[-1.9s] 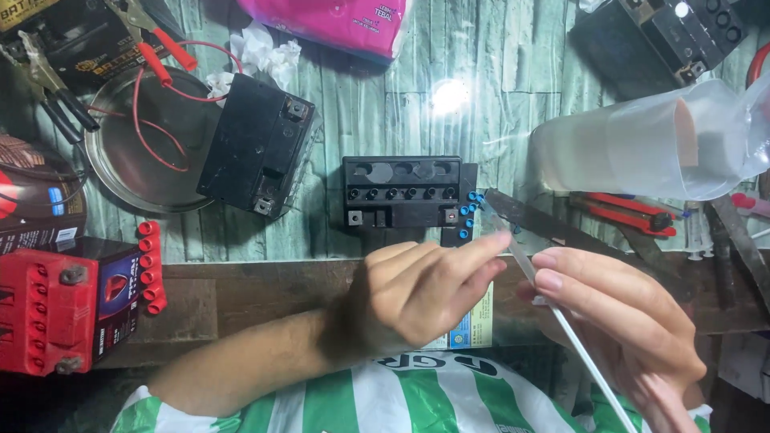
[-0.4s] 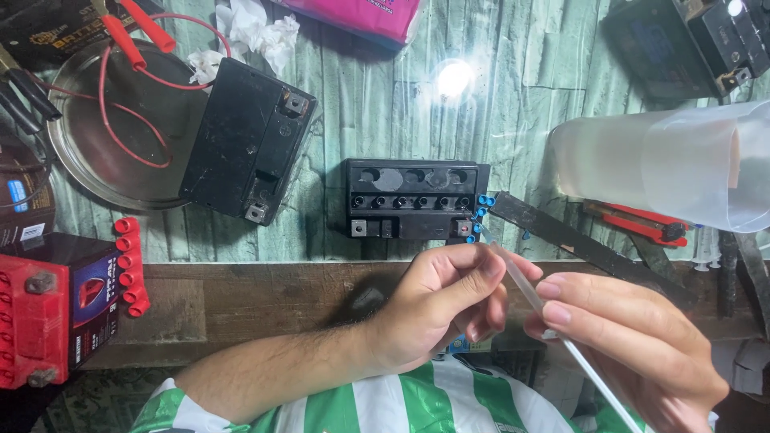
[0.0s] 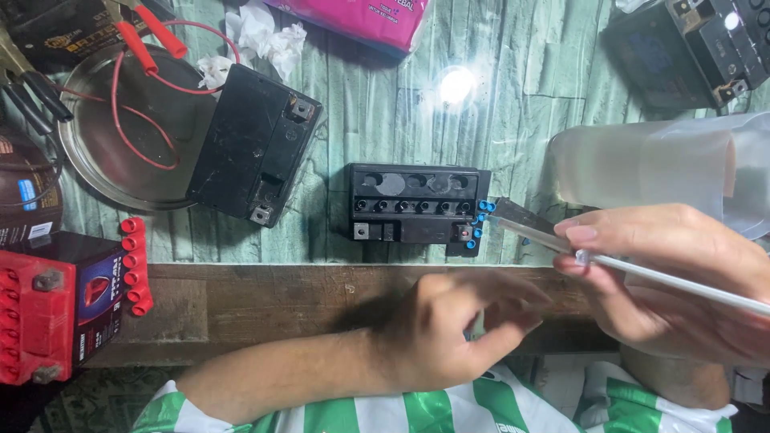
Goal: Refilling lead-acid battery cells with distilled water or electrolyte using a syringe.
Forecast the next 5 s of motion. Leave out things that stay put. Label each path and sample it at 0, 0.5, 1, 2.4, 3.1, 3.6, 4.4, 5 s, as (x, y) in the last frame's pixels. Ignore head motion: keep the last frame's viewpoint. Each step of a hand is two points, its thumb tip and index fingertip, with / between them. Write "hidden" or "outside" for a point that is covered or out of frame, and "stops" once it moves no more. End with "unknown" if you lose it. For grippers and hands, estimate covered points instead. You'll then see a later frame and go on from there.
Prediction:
thin syringe with white plunger and blue needle hub: (547, 241) (541, 255) (539, 262) (534, 254) (534, 255) (536, 256) (535, 254) outside
left hand: (530, 315)/(545, 299) (526, 317)/(531, 291) (538, 356)/(525, 243) (537, 357)/(520, 235) (536, 359)/(517, 235) (539, 363)/(518, 236) (536, 364)/(517, 236) (593, 381)/(619, 362)
right hand: (586, 274)/(577, 228) (581, 285)/(574, 255) (575, 295)/(568, 261) (728, 361)/(575, 267) (669, 335)/(576, 263) (643, 328)/(576, 265) (619, 356)/(592, 306) outside

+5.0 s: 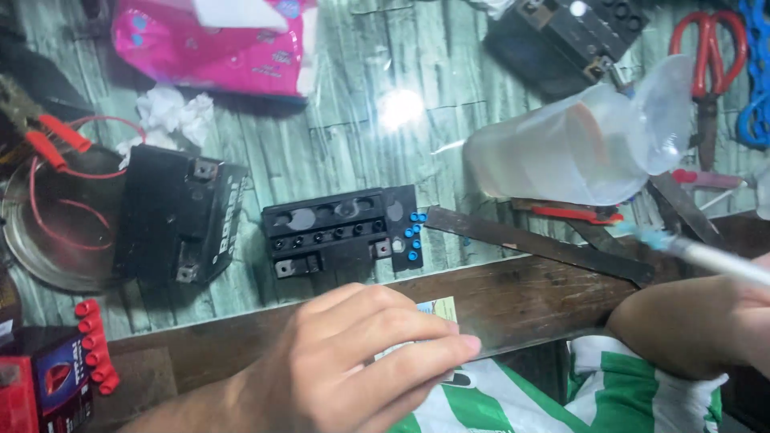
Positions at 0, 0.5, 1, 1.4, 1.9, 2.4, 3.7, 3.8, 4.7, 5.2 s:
thin syringe with white plunger and blue needle hub: (725, 263) outside hidden hidden hidden hidden outside (625, 334) (375, 341) (367, 312)
left hand: (444, 366)/(470, 343) (678, 156)/(656, 167) (696, 110)/outside outside outside outside (703, 274)/(670, 312) (613, 364)/(594, 326) (365, 317)/(358, 303) (354, 297)/(352, 276)
right hand: (745, 324)/(732, 306) (697, 165)/(764, 158) (674, 139)/outside (703, 155)/outside (686, 149)/(758, 162) (700, 148)/(748, 167) unknown

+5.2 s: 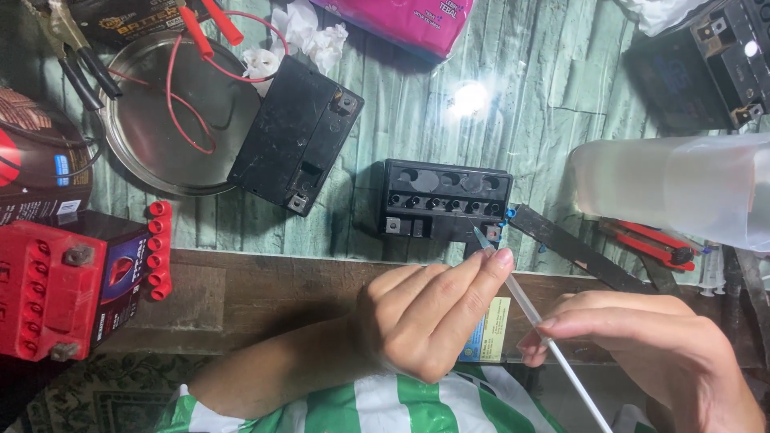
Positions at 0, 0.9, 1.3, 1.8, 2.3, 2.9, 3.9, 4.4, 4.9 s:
thin syringe with white plunger and blue needle hub: (519, 293) (504, 252) (496, 252) (494, 252) (493, 252) (492, 251) (495, 253) (569, 329) outside
left hand: (498, 274)/(502, 254) (510, 269)/(477, 284) (534, 305)/(473, 307) (542, 310)/(500, 267) (533, 308)/(486, 293) (517, 297)/(492, 279) (505, 290)/(494, 277) (537, 339)/(543, 339) (662, 401)/(686, 377)
right hand: outside/(543, 338) (678, 345)/(528, 280) (662, 341)/(526, 286) (634, 353)/(520, 283) (606, 344)/(518, 280) (572, 337)/(516, 278) (534, 309)/(516, 291) (621, 403)/(613, 378) outside

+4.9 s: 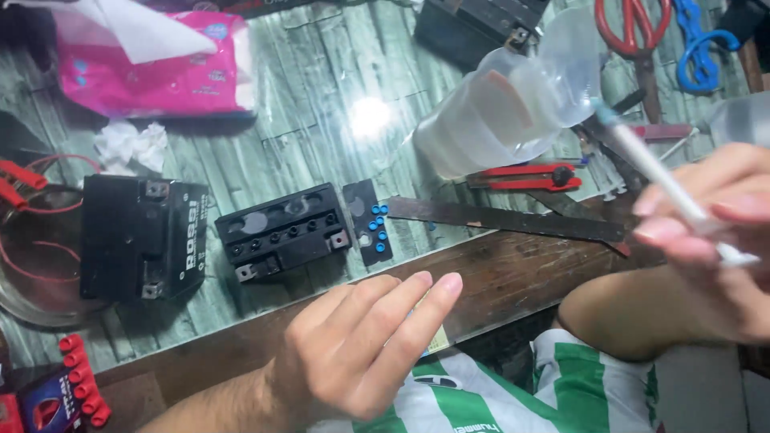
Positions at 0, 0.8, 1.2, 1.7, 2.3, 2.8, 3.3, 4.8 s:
thin syringe with white plunger and blue needle hub: (663, 179) (549, 140) (527, 115) (522, 111) (519, 107) (522, 110) (526, 113) (441, 262)
left hand: (424, 315)/(448, 284) (598, 200)/(588, 177) (576, 168)/(570, 158) (587, 177)/(587, 174) (620, 234)/(629, 230) (627, 244)/(635, 238) (633, 251)/(637, 244) outside
right hand: (695, 246)/(682, 235) (543, 172)/(548, 168) (533, 146)/(537, 143) (513, 162)/(541, 136) (512, 151)/(543, 125) (510, 154)/(541, 129) (518, 148)/(549, 138) outside/(477, 301)

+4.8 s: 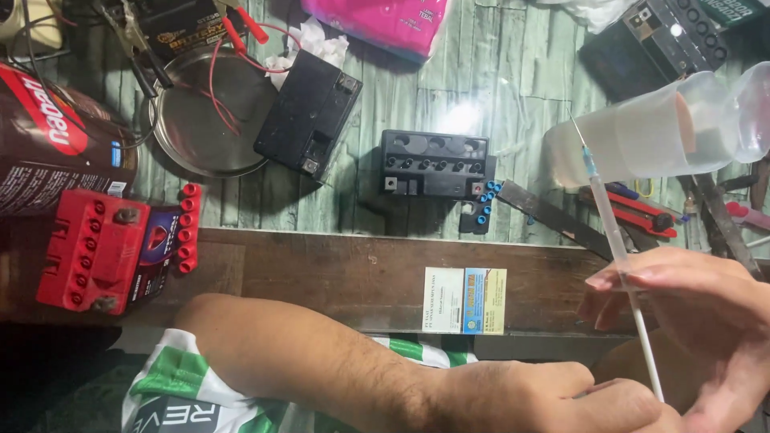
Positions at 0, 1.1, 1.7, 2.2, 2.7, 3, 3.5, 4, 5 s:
thin syringe with white plunger and blue needle hub: (611, 231) (436, 200) (437, 202) (430, 185) (411, 163) (411, 163) (415, 168) stops
left hand: (606, 418)/(602, 423) (440, 237)/(453, 211) (442, 232)/(446, 214) (440, 232)/(428, 197) (435, 217)/(434, 188) (445, 223)/(426, 188) (440, 220)/(440, 196) stops
right hand: (662, 426)/(633, 274) (495, 279)/(451, 238) (489, 194)/(459, 236) (481, 162)/(454, 211) (459, 144)/(416, 160) (456, 143)/(416, 166) (461, 143)/(420, 170) (463, 152)/(424, 172) (455, 156)/(421, 173)

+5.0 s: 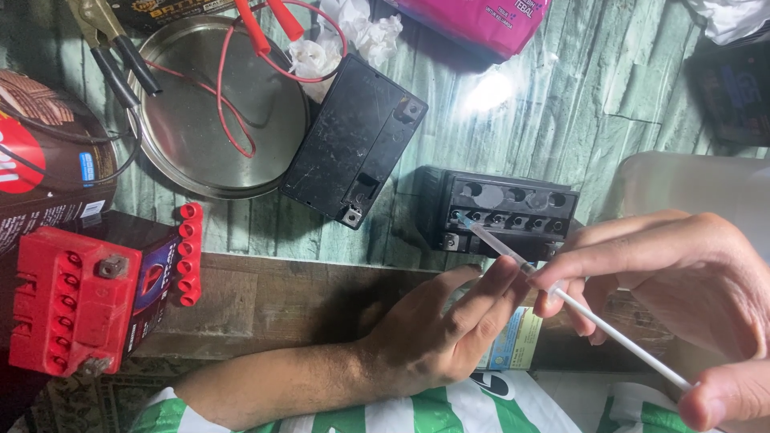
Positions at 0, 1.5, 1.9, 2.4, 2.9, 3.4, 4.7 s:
thin syringe with white plunger and blue needle hub: (511, 256) (510, 257) (514, 258) (563, 281) (760, 301) outside outside
left hand: (510, 291)/(523, 275) (505, 294)/(519, 278) (503, 304)/(524, 274) (512, 332)/(537, 315) (578, 374)/(606, 363) outside outside
right hand: (698, 409)/(529, 278) (591, 341)/(532, 286) (574, 323)/(540, 295) (660, 362)/(600, 324) unknown

